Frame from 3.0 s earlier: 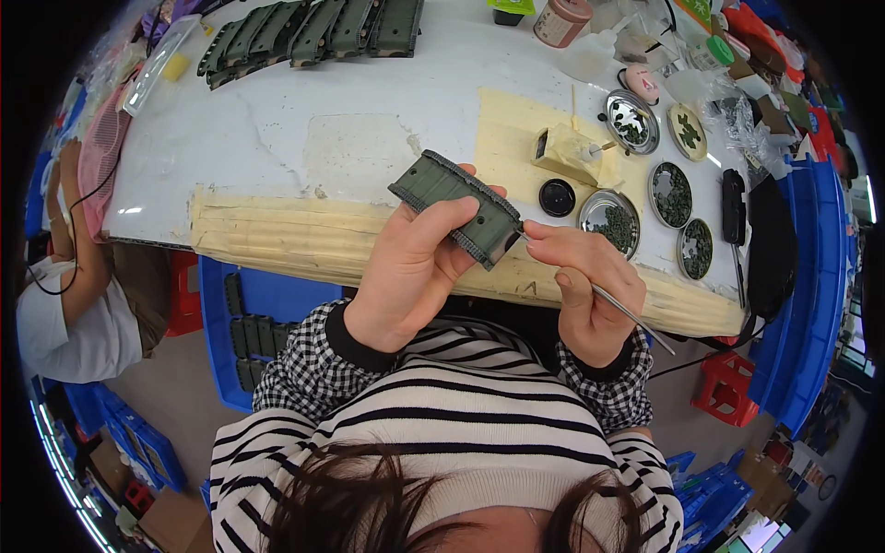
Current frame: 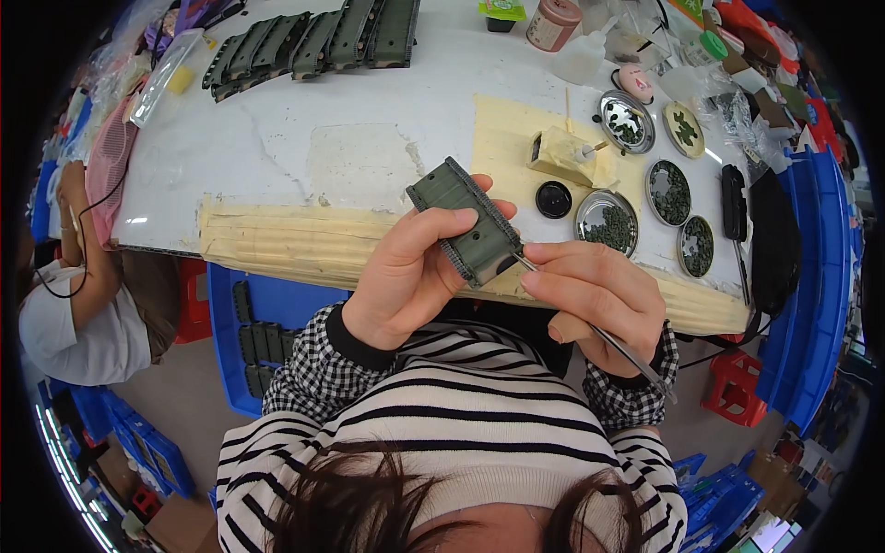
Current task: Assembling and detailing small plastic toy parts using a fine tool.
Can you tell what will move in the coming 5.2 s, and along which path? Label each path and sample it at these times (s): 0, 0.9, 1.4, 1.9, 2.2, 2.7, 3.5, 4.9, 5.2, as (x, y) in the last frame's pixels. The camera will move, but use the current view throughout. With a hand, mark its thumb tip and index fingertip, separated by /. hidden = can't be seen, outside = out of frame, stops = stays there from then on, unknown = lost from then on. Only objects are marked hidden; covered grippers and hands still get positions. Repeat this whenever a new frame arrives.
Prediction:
green camouflage toy tank hull: (466, 221) (456, 208) (467, 214) (476, 219) (477, 220) (516, 241) (521, 260) (456, 205) (447, 201)
metal tweezers: (597, 329) (668, 260) (646, 254) (651, 253) (652, 254) (647, 267) (614, 294) (624, 228) (617, 227)
left hand: (461, 210)/(485, 182) (458, 210)/(469, 170) (474, 214)/(449, 146) (465, 204)/(479, 182) (458, 192)/(475, 203) (517, 223)/(526, 246) (511, 215)/(521, 252) (455, 204)/(445, 147) (450, 198)/(447, 160)
right hand: (538, 328)/(532, 273) (646, 238)/(632, 226) (607, 232)/(605, 226) (621, 232)/(616, 227) (621, 233)/(615, 228) (607, 248)/(581, 237) (550, 296)/(548, 248) (589, 206)/(573, 200) (579, 205)/(570, 199)

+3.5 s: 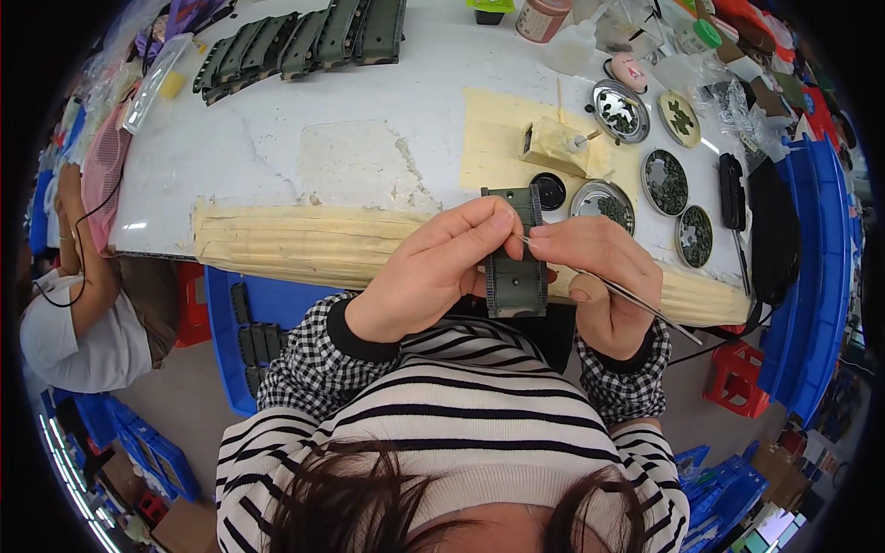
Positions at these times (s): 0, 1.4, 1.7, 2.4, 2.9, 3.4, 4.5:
green camouflage toy tank hull: (514, 253) (447, 200) (438, 196) (460, 202) stops
metal tweezers: (610, 286) (619, 219) (613, 218) (602, 294) (594, 293) (583, 308) (579, 321)
left hand: (502, 207)/(514, 245) (446, 198)/(435, 141) (440, 193)/(438, 154) (460, 181)/(463, 159) stops
right hand: (544, 290)/(541, 240) (584, 197)/(567, 191) (574, 196)/(564, 190) (556, 280)/(528, 260) (539, 279)/(520, 254) (518, 289)/(512, 256) (515, 304)/(514, 263)

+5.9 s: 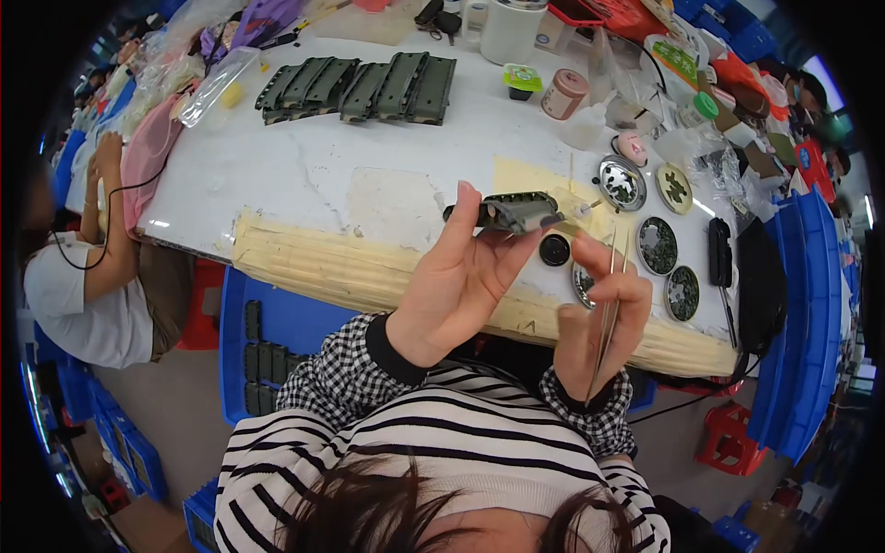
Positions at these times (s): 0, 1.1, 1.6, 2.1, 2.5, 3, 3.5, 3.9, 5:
green camouflage toy tank hull: (506, 213) (509, 288) (519, 289) (521, 292) (521, 294) (522, 292) (519, 297) (520, 300) (511, 291)
metal tweezers: (607, 315) (661, 246) (592, 327) (572, 325) (561, 325) (572, 339) (582, 344) (574, 348) (702, 306)
left hand: (460, 188)/(505, 187) (516, 300)/(525, 262) (521, 309)/(530, 269) (525, 311)/(530, 272) (526, 312)/(530, 274) (529, 314)/(528, 276) (515, 318)/(525, 278) (520, 318)/(527, 278) (518, 306)/(524, 268)
right hand: (551, 303)/(589, 281) (649, 241)/(650, 230) (584, 287)/(592, 264) (572, 278)/(576, 257) (574, 290)/(572, 254) (561, 286)/(564, 255) (573, 297)/(566, 259) (564, 297)/(562, 260) (685, 287)/(693, 287)

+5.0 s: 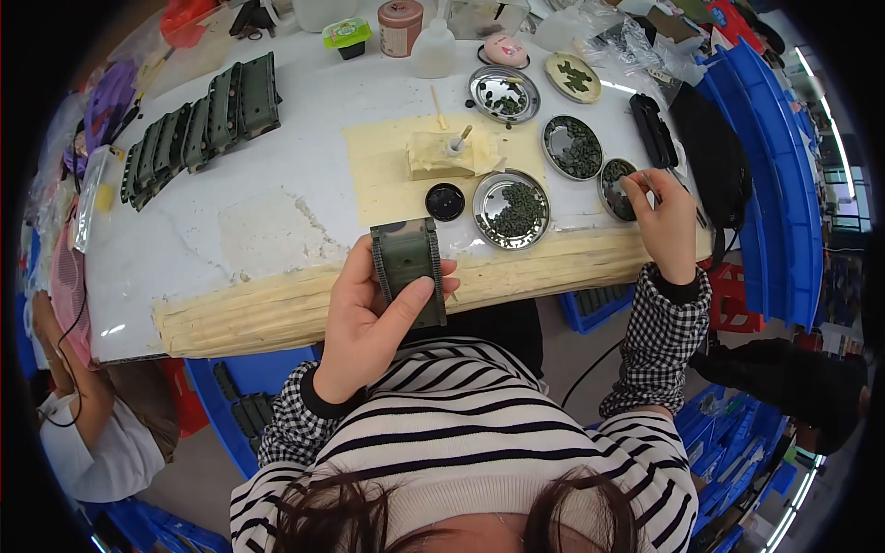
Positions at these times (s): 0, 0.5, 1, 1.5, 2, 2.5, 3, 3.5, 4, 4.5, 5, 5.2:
green camouflage toy tank hull: (409, 271) (403, 270) (411, 272) (390, 267) (401, 270) (406, 273) (410, 266) (422, 260) (395, 263) (389, 272) (399, 287) (400, 289)
metal tweezers: (653, 198) (643, 193) (542, 284) (495, 317) (482, 305) (466, 314) (474, 318) (487, 309) (509, 225) (525, 158) (524, 208) (523, 206)
left hand: (421, 285)/(416, 239) (415, 277)/(392, 208) (410, 260)/(436, 254) (399, 259)/(420, 258) (417, 285)/(372, 198) (418, 287)/(383, 199) (418, 288)/(386, 198) (418, 290)/(392, 199) (398, 265)/(389, 199) (357, 233)/(403, 200) (365, 237)/(435, 212) (365, 239)/(437, 213)
right hand: (625, 183)/(635, 179) (623, 181)/(633, 183) (459, 264)/(450, 237) (429, 271)/(420, 254) (423, 249)/(419, 232) (443, 259)/(411, 228) (426, 261)/(405, 235) (436, 251)/(417, 230) (502, 164)/(496, 141) (492, 135)/(487, 118) (458, 179)/(449, 173) (460, 175)/(451, 173)

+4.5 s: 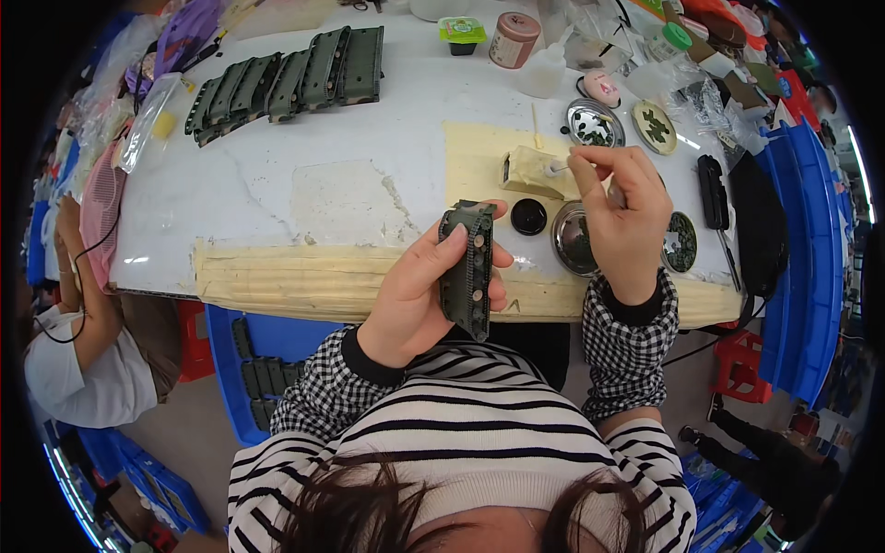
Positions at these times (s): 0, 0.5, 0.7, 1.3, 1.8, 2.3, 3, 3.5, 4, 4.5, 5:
green camouflage toy tank hull: (467, 270) (475, 287) (476, 289) (471, 270) (470, 261) (474, 265) (483, 250) (480, 262) (467, 268) (472, 265) (485, 271)
metal tweezers: (613, 195) (618, 243) (617, 240) (621, 200) (622, 253) (603, 239) (592, 193) (581, 310) (572, 317) (585, 329) (616, 327)
left hand: (449, 225)/(494, 205) (457, 231)/(522, 224) (457, 232)/(523, 225) (446, 223)/(493, 201) (490, 274)/(469, 189) (494, 280)/(471, 193) (447, 243)/(494, 214) (429, 242)/(490, 222) (420, 232)/(489, 234) (425, 245)/(490, 232) (456, 262)/(499, 242)
right hand: (588, 166)/(588, 151) (568, 202)/(559, 194) (571, 199)/(561, 194) (595, 163)/(595, 158) (576, 204)/(572, 197) (562, 201)/(546, 198) (575, 170)/(573, 148) (520, 267)/(529, 219) (506, 279)/(514, 231) (513, 283)/(525, 238) (642, 326)/(609, 299)

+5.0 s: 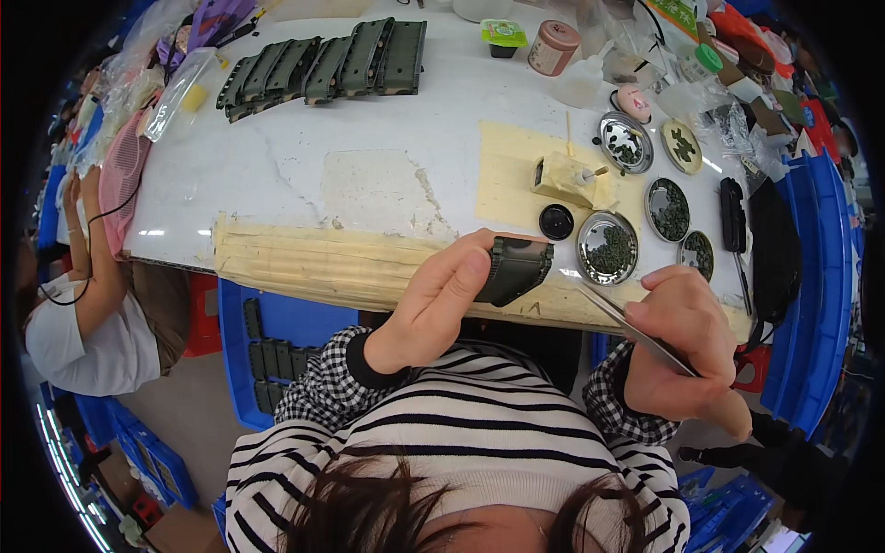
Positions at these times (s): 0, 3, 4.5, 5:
green camouflage toy tank hull: (514, 270) (284, 194) stops
metal tweezers: (637, 333) (751, 325) (651, 261) (652, 258)
green camouflage toy tank hull: hidden hidden (436, 225) (466, 239)
right hand: (661, 334)/(632, 306) (748, 315)/(758, 289) (615, 243)/(617, 237) (614, 240)/(613, 234)

